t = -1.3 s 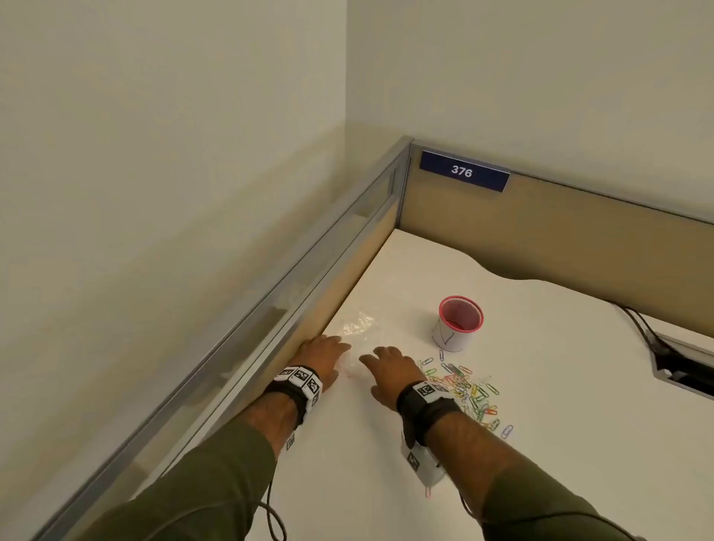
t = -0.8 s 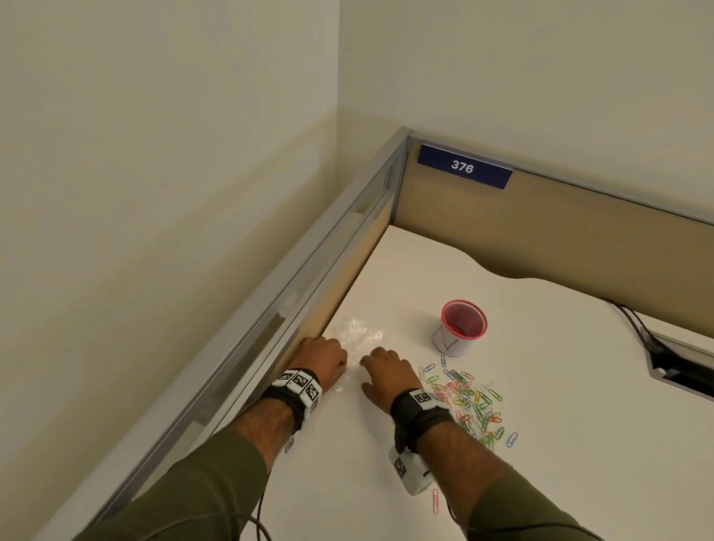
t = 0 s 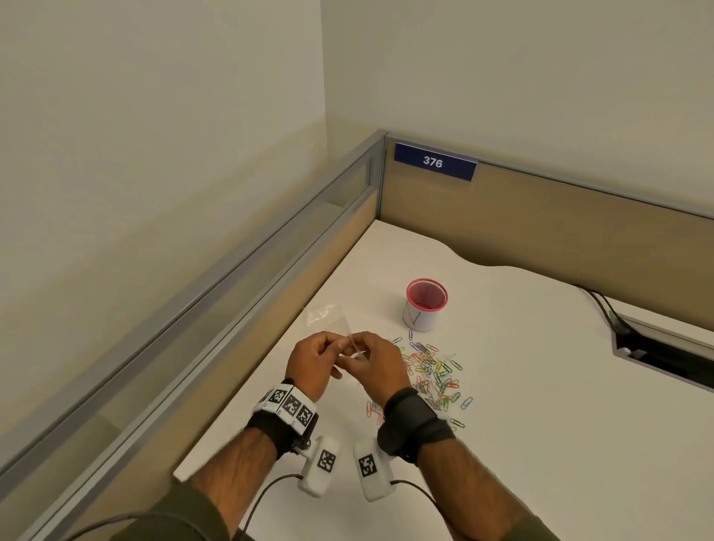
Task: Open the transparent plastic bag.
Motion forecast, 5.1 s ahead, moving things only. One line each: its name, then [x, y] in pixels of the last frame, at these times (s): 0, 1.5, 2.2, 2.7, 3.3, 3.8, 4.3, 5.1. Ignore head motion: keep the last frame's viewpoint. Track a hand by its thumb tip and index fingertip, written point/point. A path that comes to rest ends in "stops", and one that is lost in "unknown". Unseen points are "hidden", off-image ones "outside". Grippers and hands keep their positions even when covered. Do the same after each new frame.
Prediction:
transparent plastic bag: [345, 355] [357, 352] [356, 350] [356, 348] [359, 347] [356, 355] [352, 353] [351, 350]
left hand: [341, 341]/[346, 348] [355, 343]/[356, 351] [350, 341]/[347, 351] [352, 338]/[353, 351] [354, 354]/[344, 362] [373, 394]/[354, 317] [356, 371]/[347, 339] [364, 379]/[352, 345]
right hand: [340, 353]/[344, 344] [365, 345]/[361, 351] [360, 343]/[360, 350] [361, 342]/[360, 349] [359, 350]/[365, 341] [373, 345]/[363, 345] [368, 337]/[367, 331] [336, 360]/[341, 363]

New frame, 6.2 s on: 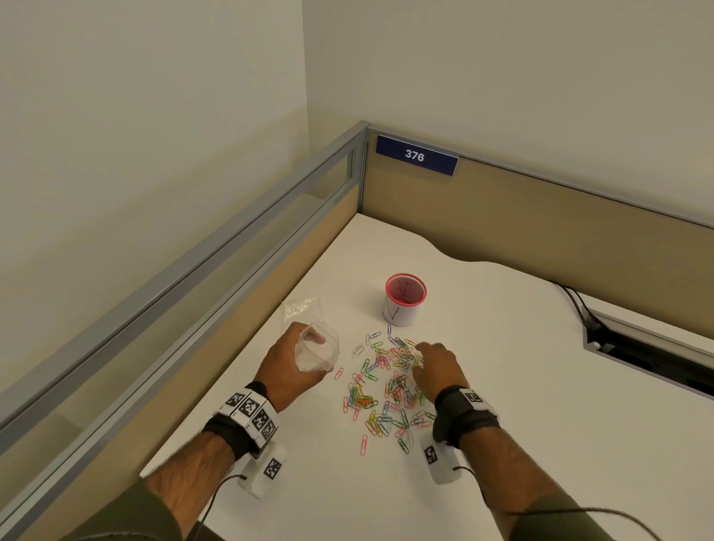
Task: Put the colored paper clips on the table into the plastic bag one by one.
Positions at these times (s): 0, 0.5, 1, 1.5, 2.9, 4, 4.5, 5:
transparent plastic bag: [317, 349] [322, 350] [326, 350] [329, 349] [342, 346] [285, 333] [299, 332] [307, 329]
left hand: [329, 370]/[318, 342] [334, 364]/[322, 336] [335, 364]/[325, 336] [339, 363]/[328, 336] [360, 357]/[349, 334] [304, 342]/[288, 322] [317, 342]/[303, 322] [326, 338]/[311, 317]
right hand: [418, 368]/[418, 351] [408, 377]/[407, 366] [396, 380]/[394, 370] [395, 383]/[390, 378] [346, 328]/[342, 330] [354, 407]/[332, 384] [385, 359]/[375, 329] [401, 362]/[397, 336]

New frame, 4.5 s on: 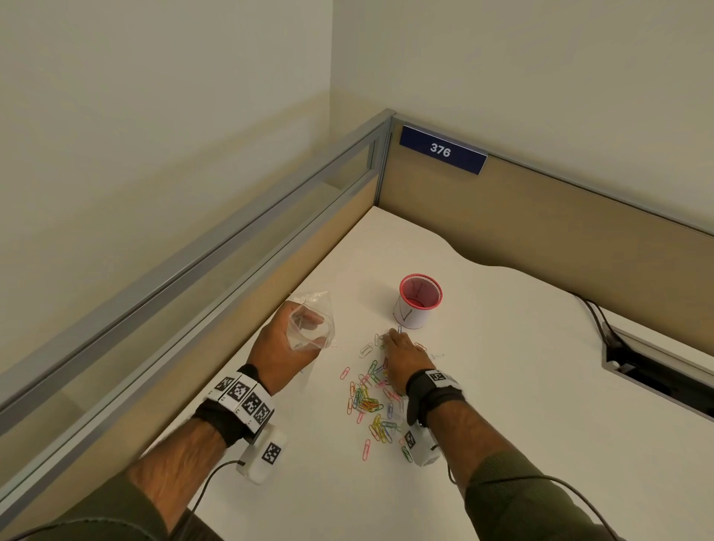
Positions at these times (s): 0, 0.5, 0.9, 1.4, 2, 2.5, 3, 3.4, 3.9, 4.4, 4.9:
transparent plastic bag: [309, 331] [317, 328] [313, 327] [326, 336] [336, 339] [354, 340] [359, 340] [342, 341] [343, 334] [339, 332] [343, 341]
pile of colored paper clips: [373, 394] [373, 394] [373, 394] [391, 393] [386, 400] stops
left hand: [326, 343]/[313, 320] [337, 340]/[322, 316] [333, 339]/[317, 316] [343, 348]/[329, 321] [351, 351]/[337, 326] [366, 355]/[354, 328] [372, 354]/[362, 330] [359, 352]/[345, 327] [361, 344]/[349, 318] [357, 344]/[346, 319] [362, 352]/[351, 324]
right hand: [394, 363]/[385, 331] [411, 367]/[408, 340] [400, 363]/[395, 335] [392, 395]/[404, 362] [411, 370]/[406, 370] [390, 308]/[384, 302] [392, 310]/[383, 308] [451, 394]/[446, 387] [450, 383]/[441, 351] [419, 413]/[410, 391] [409, 402]/[411, 398]

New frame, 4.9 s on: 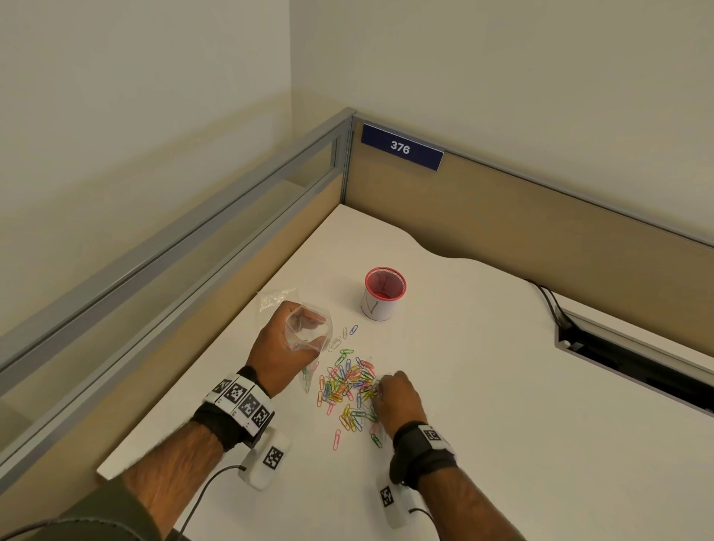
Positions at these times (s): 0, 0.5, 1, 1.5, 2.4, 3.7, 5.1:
transparent plastic bag: [308, 332] [308, 336] [313, 332] [331, 331] [317, 336] [315, 339] [318, 331]
small bunch of blue and pink paper clips: hidden hidden [373, 372] [344, 312] hidden hidden hidden
left hand: [327, 342]/[315, 315] [325, 347]/[314, 321] [332, 344]/[320, 319] [346, 344]/[335, 319] [332, 345]/[322, 321] [330, 346]/[318, 323] [335, 341]/[322, 316]
right hand: [377, 390]/[380, 386] [354, 393]/[355, 372] [388, 369]/[381, 370] [350, 311]/[345, 308] [395, 406]/[392, 396] [362, 408]/[365, 379] [325, 307]/[321, 301]

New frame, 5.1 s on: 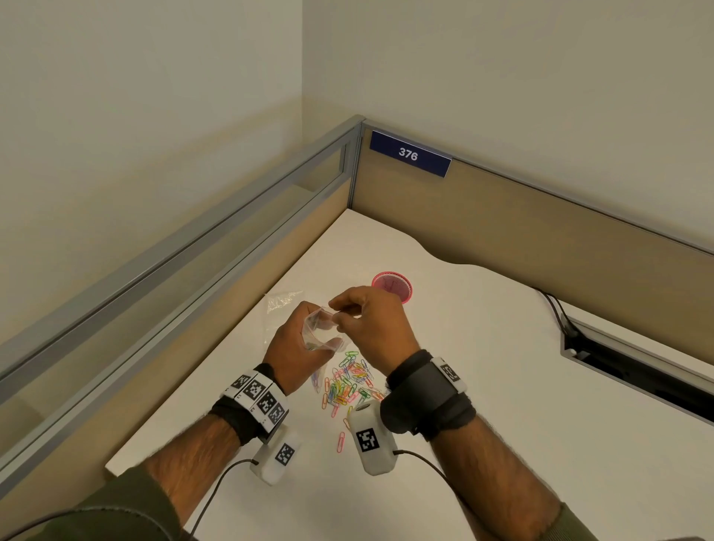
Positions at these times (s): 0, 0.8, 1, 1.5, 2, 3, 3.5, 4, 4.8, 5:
transparent plastic bag: [325, 334] [280, 320] [288, 320] [289, 322] [289, 336] [313, 335] [313, 333] [327, 334] [311, 335] [303, 334]
small bunch of pink paper clips: hidden hidden hidden hidden hidden hidden [371, 371] [357, 316] hidden hidden
left hand: [341, 343]/[329, 318] [297, 329]/[288, 306] [304, 329]/[295, 306] [306, 333]/[296, 307] [308, 344]/[298, 321] [328, 345]/[318, 322] [325, 343]/[316, 320] [339, 344]/[331, 320] [325, 346]/[316, 321] [318, 343]/[308, 318]
right hand: [333, 309]/[329, 303] [359, 360]/[353, 331] [361, 360]/[356, 346] [348, 374]/[339, 351] [357, 392]/[359, 363] [362, 385]/[365, 374] [376, 370]/[378, 372] [360, 318]/[358, 314] [391, 357]/[387, 349] [382, 384]/[374, 363]

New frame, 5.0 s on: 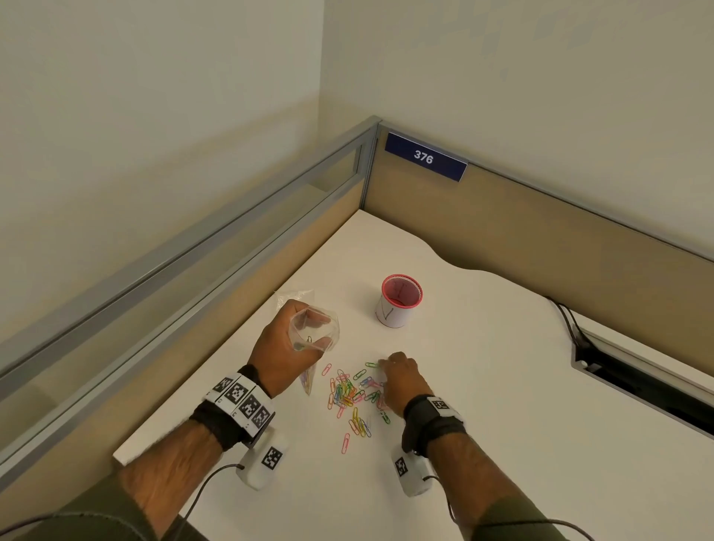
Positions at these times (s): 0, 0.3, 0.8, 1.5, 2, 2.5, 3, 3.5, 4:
transparent plastic bag: [314, 334] [313, 333] [320, 333] [320, 333] [320, 333] [329, 335] [332, 334] [310, 335] [315, 334]
small bunch of green and red paper clips: hidden hidden hidden hidden [358, 399] [374, 325] [334, 334] hidden hidden
left hand: [328, 344]/[319, 318] [328, 342]/[318, 318] [335, 343]/[325, 318] [333, 342]/[323, 319] [333, 344]/[322, 320] [342, 346]/[334, 322] [353, 342]/[336, 323] [325, 344]/[315, 319] [332, 343]/[319, 319]
right hand: [389, 388]/[381, 366] [379, 395]/[369, 384] [378, 391]/[380, 391] [350, 403]/[358, 391] [371, 394]/[369, 393] [374, 313]/[374, 310] [338, 313]/[333, 312] [401, 406]/[396, 403] [342, 448]/[365, 416]

